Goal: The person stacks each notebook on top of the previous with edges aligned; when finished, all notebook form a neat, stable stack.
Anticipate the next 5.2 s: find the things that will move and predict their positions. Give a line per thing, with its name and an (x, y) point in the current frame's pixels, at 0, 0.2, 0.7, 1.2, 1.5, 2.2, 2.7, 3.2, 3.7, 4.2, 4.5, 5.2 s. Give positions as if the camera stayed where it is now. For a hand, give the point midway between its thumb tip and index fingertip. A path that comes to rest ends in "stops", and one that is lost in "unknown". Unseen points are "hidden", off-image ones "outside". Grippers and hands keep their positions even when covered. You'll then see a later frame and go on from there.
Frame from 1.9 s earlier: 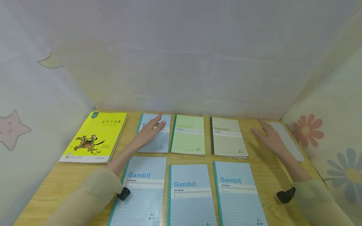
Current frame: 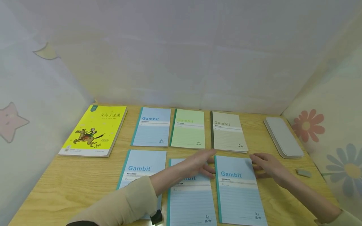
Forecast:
blue Gambit notebook: (239, 188) (240, 187) (236, 181) (233, 162) (219, 143) (192, 123) (189, 125) (189, 127) stops
left hand: (210, 152) (212, 157) (217, 159) (206, 147) (194, 130) (170, 116) (167, 122) (168, 124) (169, 124) (170, 126) stops
right hand: (247, 156) (247, 159) (244, 160) (240, 145) (230, 126) (203, 117) (201, 122) (200, 125) (200, 125) (199, 131) (198, 127) (199, 126)

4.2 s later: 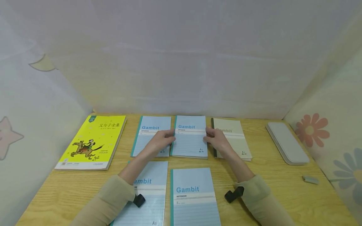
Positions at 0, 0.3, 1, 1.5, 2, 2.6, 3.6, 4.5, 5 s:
blue Gambit notebook: (194, 198) (194, 198) (194, 198) (194, 198) (194, 198) (194, 198) (194, 200) (191, 185) (193, 152)
left hand: (171, 134) (171, 134) (171, 135) (170, 133) (163, 138) (166, 166) (168, 177) (167, 170) (168, 140)
right hand: (201, 138) (200, 134) (200, 133) (200, 132) (207, 140) (208, 163) (207, 175) (208, 172) (210, 144)

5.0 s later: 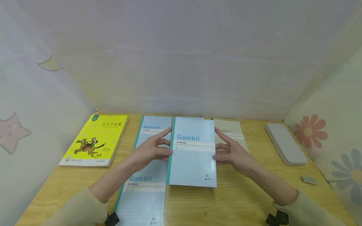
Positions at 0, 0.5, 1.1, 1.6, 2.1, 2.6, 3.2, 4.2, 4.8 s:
blue Gambit notebook: (192, 150) (192, 128) (191, 126) (191, 130) (191, 133) stops
left hand: (168, 139) (168, 120) (169, 123) (169, 129) (170, 133) (170, 136) stops
right hand: (209, 142) (206, 124) (204, 123) (202, 128) (201, 131) (201, 132) stops

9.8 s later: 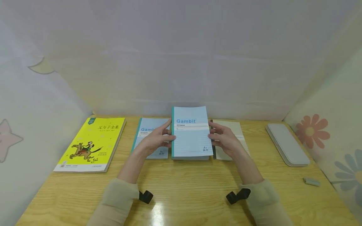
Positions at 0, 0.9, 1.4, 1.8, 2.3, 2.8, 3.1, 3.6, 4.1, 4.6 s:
left hand: (169, 127) (170, 135) (170, 135) (169, 135) (169, 137) (169, 137) (169, 137) (168, 133) (196, 123) (213, 126)
right hand: (204, 129) (202, 135) (201, 135) (201, 135) (202, 136) (202, 137) (202, 137) (201, 134) (225, 125) (243, 129)

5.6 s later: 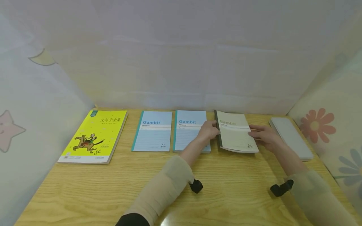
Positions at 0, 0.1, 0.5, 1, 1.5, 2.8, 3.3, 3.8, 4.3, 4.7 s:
beige Gambit notebook: (235, 131) (236, 130) (228, 122) (205, 119) (198, 123) (193, 129) stops
left hand: (214, 127) (213, 126) (203, 119) (181, 117) (175, 121) (170, 127) stops
right hand: (243, 129) (244, 128) (238, 119) (217, 116) (209, 121) (203, 129) stops

